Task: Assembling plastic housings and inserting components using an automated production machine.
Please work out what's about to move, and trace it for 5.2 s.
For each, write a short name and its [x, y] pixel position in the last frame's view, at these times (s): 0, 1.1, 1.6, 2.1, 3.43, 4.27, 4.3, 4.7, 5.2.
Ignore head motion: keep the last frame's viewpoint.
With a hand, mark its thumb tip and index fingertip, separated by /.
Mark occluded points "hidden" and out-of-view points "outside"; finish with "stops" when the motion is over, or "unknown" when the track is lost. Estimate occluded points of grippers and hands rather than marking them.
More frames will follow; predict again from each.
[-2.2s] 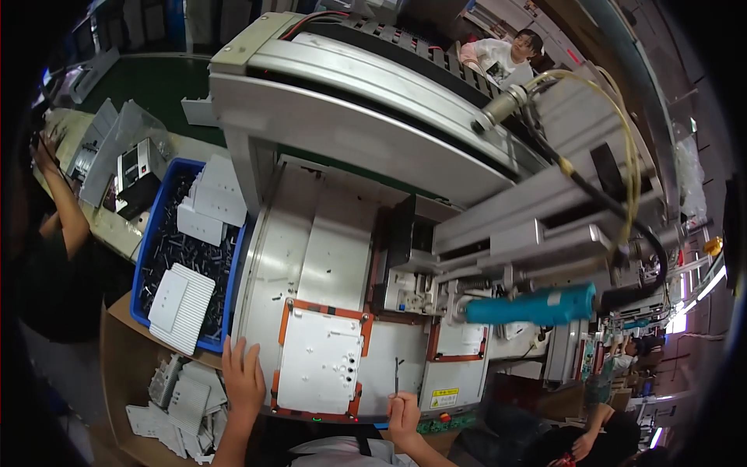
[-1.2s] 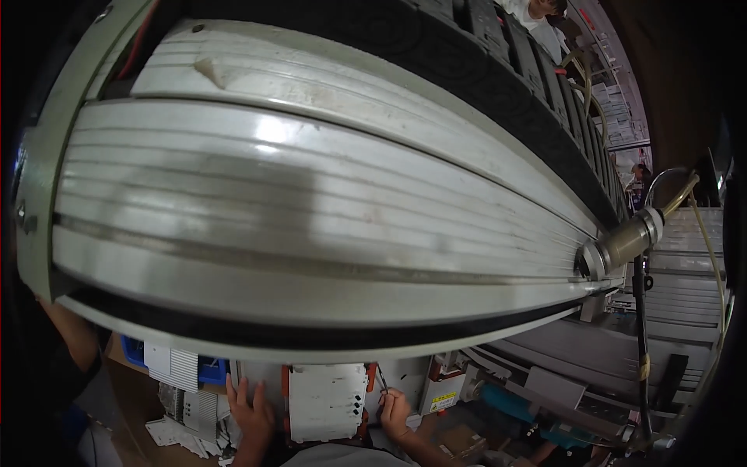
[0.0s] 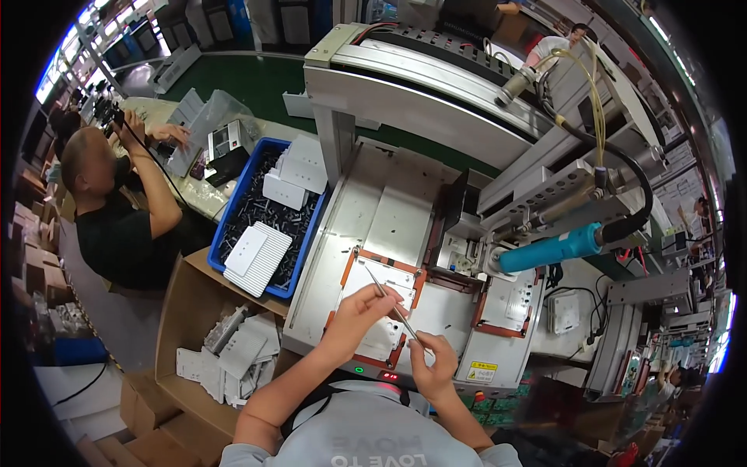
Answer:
thin metal tweezers: [391, 304] [418, 205] hidden hidden hidden hidden hidden hidden hidden
left hand: [393, 300]/[400, 299] [403, 209]/[413, 206] [470, 202]/[475, 198] [463, 203]/[476, 195] [467, 217]/[479, 214] [477, 213]/[480, 211] [476, 212]/[480, 210] [470, 215]/[476, 211] [464, 217]/[472, 210]
right hand: [411, 340]/[419, 333] [444, 340]/[445, 334] [443, 349]/[443, 342] stops

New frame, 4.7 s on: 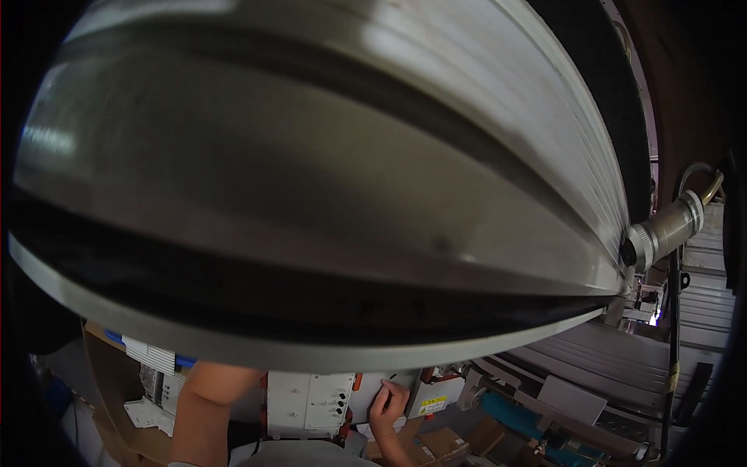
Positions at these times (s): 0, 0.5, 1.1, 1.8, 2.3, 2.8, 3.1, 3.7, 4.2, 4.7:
thin metal tweezers: hidden hidden hidden [257, 305] [226, 428] [212, 423] [238, 439] [311, 445] stops
left hand: [429, 284]/[436, 266] [419, 283]/[430, 267] [407, 278]/[420, 270] [221, 304]/[246, 290] [200, 417]/[215, 413] [216, 429]/[229, 421] [240, 444]/[251, 435] [285, 449]/[291, 445] [279, 446]/[286, 441] [269, 438]/[282, 434]

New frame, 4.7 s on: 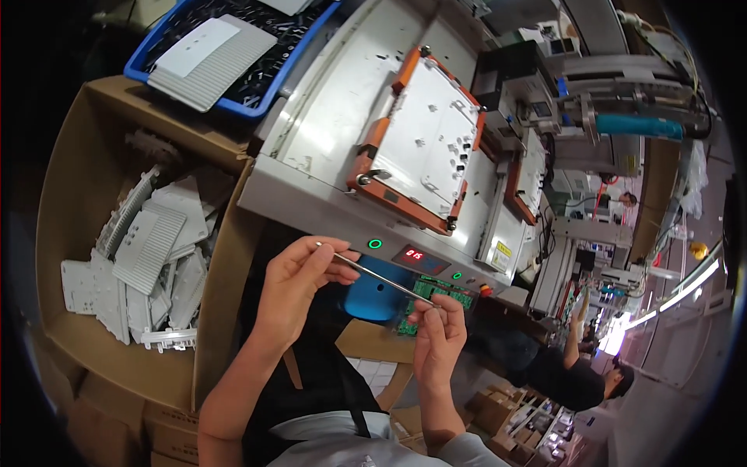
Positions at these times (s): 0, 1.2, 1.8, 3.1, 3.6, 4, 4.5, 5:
thin metal tweezers: [379, 277] [505, 170] [507, 122] [505, 125] [503, 115] hidden hidden hidden
left hand: [325, 247]/[344, 247] [437, 279]/[444, 241] [296, 276]/[299, 268] [269, 263]/[270, 253] stops
right hand: [431, 312]/[434, 297] [504, 182]/[477, 182] [520, 127]/[506, 120] [516, 148]/[502, 131] [508, 129]/[496, 118] stops

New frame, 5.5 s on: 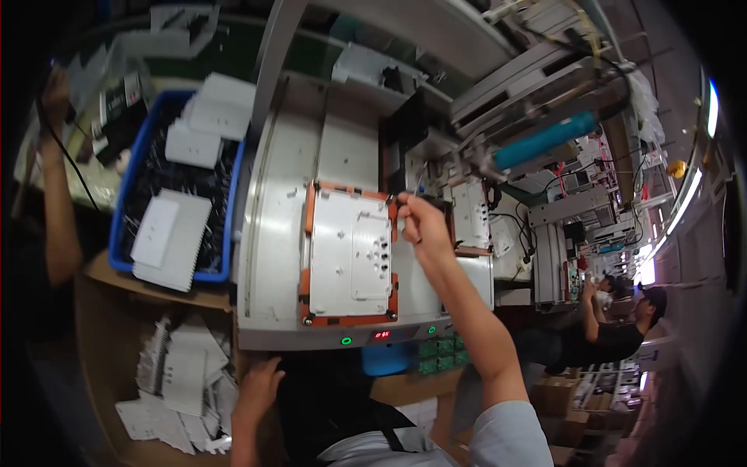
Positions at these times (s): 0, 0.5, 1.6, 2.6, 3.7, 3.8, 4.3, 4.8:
thin metal tweezers: hidden hidden [408, 223] hidden hidden hidden [408, 237] [377, 216]
left hand: [281, 374]/[276, 362] [249, 289]/[243, 270] [259, 286]/[238, 252] [261, 290]/[250, 289] [256, 306]/[247, 298] [256, 306]/[245, 297] [253, 276]/[235, 256] [385, 210]/[391, 201]
right hand: [412, 198]/[401, 197] [402, 202]/[390, 200] [407, 227]/[393, 231] [406, 224]/[404, 237] [400, 268]/[396, 279] [403, 268]/[400, 277] [405, 252]/[390, 256] [386, 264]/[374, 255]

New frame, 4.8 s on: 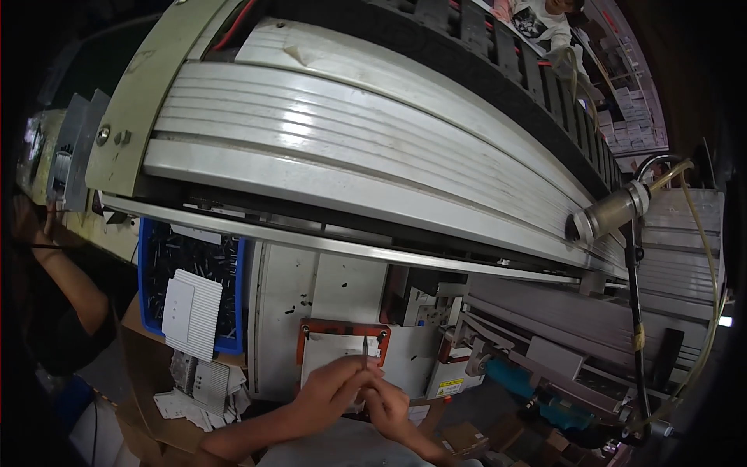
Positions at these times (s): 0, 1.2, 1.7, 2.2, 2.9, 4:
thin metal tweezers: [365, 356] hidden hidden hidden [382, 345] [398, 347]
left hand: [363, 377]/[372, 367] [341, 311]/[345, 287] [319, 342]/[325, 321] [353, 343]/[366, 326] [353, 379]/[366, 375] [267, 361]/[266, 347]
right hand: [366, 390]/[358, 380] [402, 370]/[403, 368] [402, 369]/[401, 364] [403, 369]/[401, 366] [384, 384]/[379, 375] [390, 364]/[380, 358]

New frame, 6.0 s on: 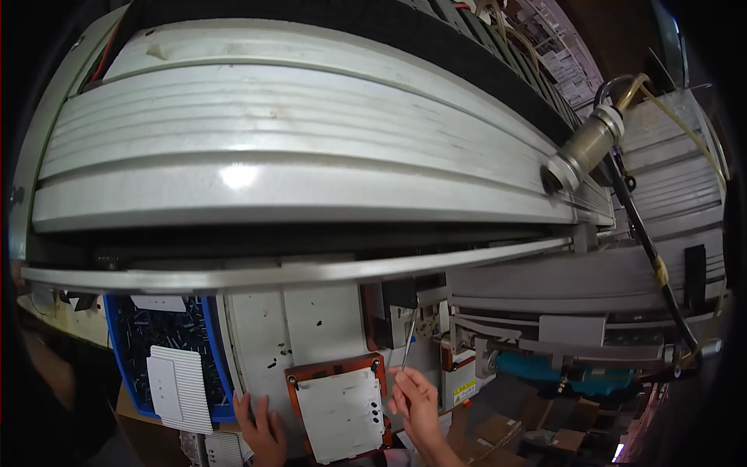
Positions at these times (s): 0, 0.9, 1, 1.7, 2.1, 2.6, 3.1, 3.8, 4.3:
thin metal tweezers: [407, 348] hidden hidden hidden hidden [414, 355] [424, 390] [416, 353] [414, 337]
left hand: [271, 416]/[263, 400] [274, 418]/[265, 400] [274, 418]/[265, 400] [274, 419]/[264, 404] [277, 427]/[269, 415] [272, 411]/[266, 395] [271, 422]/[255, 404] [280, 435]/[265, 423] [279, 436]/[266, 424]
right hand: [402, 372]/[389, 368] [419, 363]/[407, 365] [418, 364]/[406, 367] [402, 386]/[404, 374] [411, 378]/[420, 367] [414, 376]/[402, 378] [421, 409]/[415, 407] [428, 362]/[412, 362] [427, 346]/[413, 344]

